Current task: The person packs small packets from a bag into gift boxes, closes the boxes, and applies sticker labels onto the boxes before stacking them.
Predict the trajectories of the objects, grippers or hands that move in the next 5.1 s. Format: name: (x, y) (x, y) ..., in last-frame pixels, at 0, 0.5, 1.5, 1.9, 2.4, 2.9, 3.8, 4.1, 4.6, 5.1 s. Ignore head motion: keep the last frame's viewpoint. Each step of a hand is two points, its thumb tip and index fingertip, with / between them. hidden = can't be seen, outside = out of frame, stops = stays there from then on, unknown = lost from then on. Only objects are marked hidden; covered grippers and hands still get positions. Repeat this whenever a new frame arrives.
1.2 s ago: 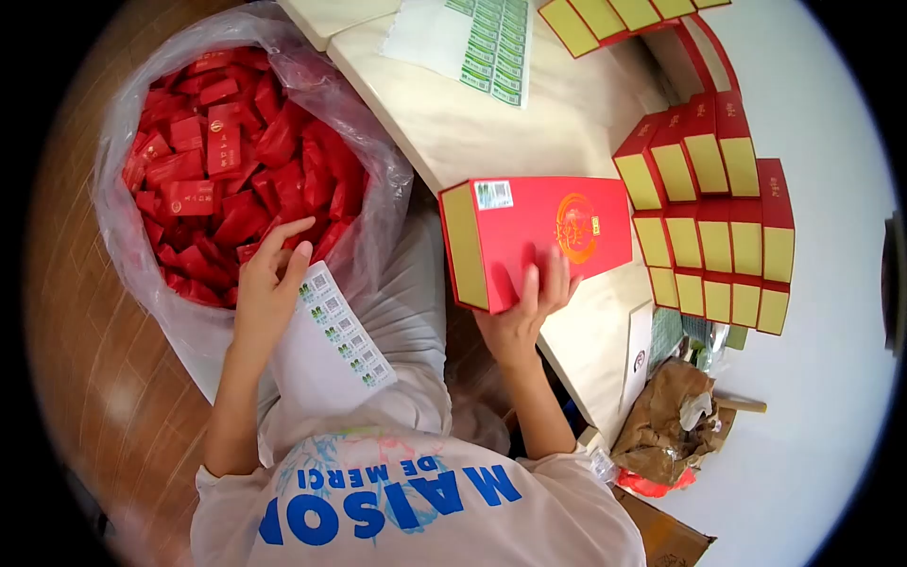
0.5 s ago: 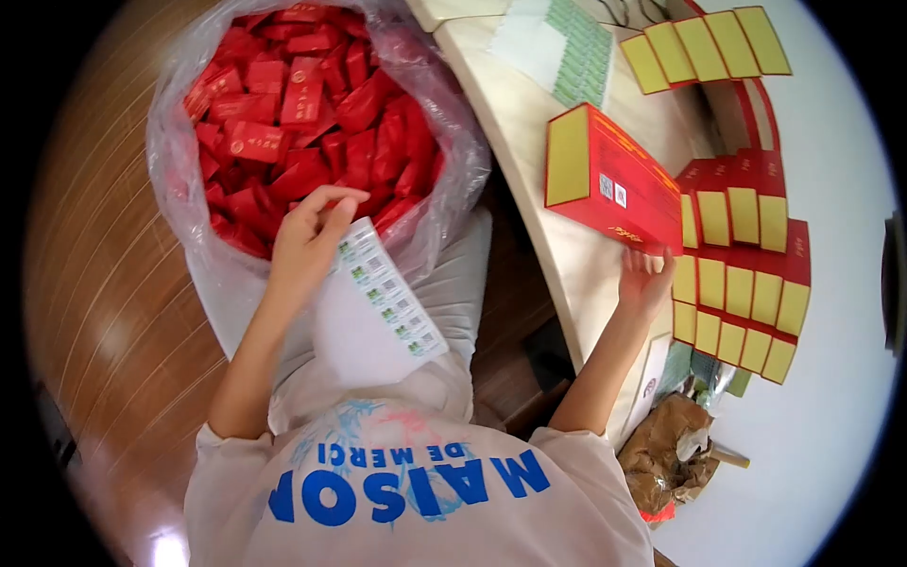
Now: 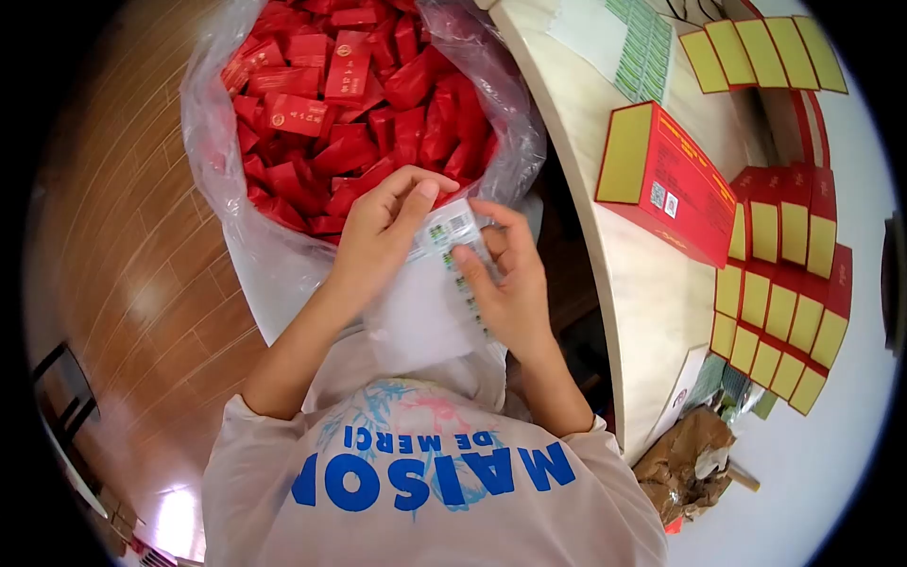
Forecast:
red gift box with yellow ends: (666, 181) (666, 181) (666, 181) (666, 181) (666, 181) (666, 181) (666, 196) (664, 198) (665, 195) (650, 194)
white sheet of QR code stickers: (429, 288) (731, 150) (709, 139) stops
sheet of green stickers: (616, 40) (616, 40) (621, 38) (629, 41) (640, 11) (602, 24) (588, 37) stops
green and white sticker label: hidden hidden hidden hidden (660, 12) (679, 3) (690, 226) stops
left hand: (429, 184)/(448, 192) (450, 182)/(453, 180) outside (639, 1)/(618, 2) outside outside (656, 218)/(672, 212) (654, 217)/(667, 212) (658, 214)/(663, 208) (648, 267)/(687, 222)
right hand: (448, 257)/(467, 209) (793, 171)/(793, 165) (630, 55)/(638, 26) (639, 39)/(644, 12) (671, 14)/(672, 15) (695, 12)/(695, 12) (703, 228)/(703, 230) (702, 229)/(702, 231) (702, 228)/(703, 232) (732, 217)/(725, 225)

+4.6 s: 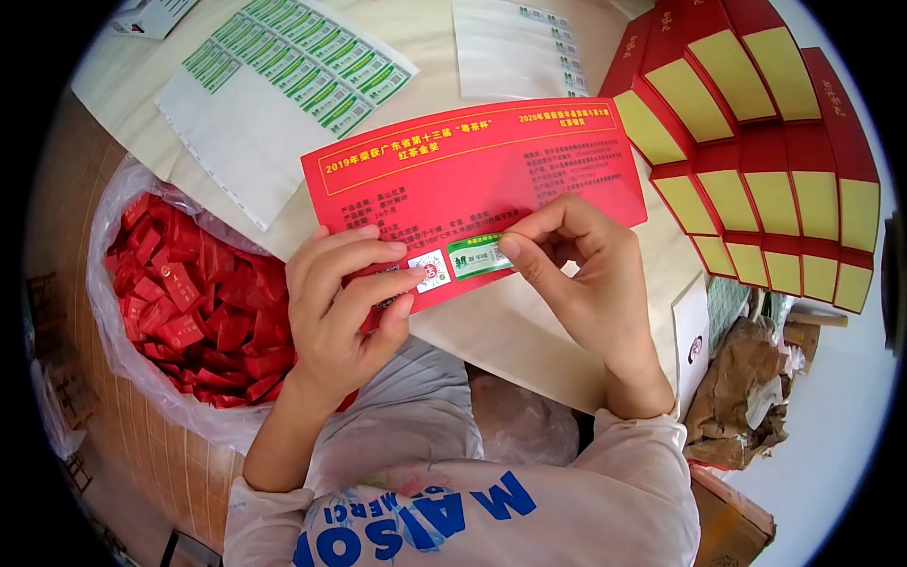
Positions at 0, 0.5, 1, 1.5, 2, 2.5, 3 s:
red gift box with yellow ends: (475, 189) (470, 191) (483, 195) (507, 217) (488, 313) hidden hidden
green and white sticker label: (482, 255) (493, 248) (518, 281) (544, 318) (497, 422) hidden hidden
left hand: (402, 295)/(409, 276) (460, 344)/(475, 252) (510, 364)/(560, 324) (382, 337)/(389, 305) (379, 438)/(347, 399) (351, 360)/(355, 273) (421, 255)/(407, 192)
right hand: (510, 240)/(518, 242) (586, 153)/(590, 168) (598, 308)/(576, 304) (518, 379)/(466, 356) (497, 433)/(460, 411) (792, 499)/(866, 317) unknown

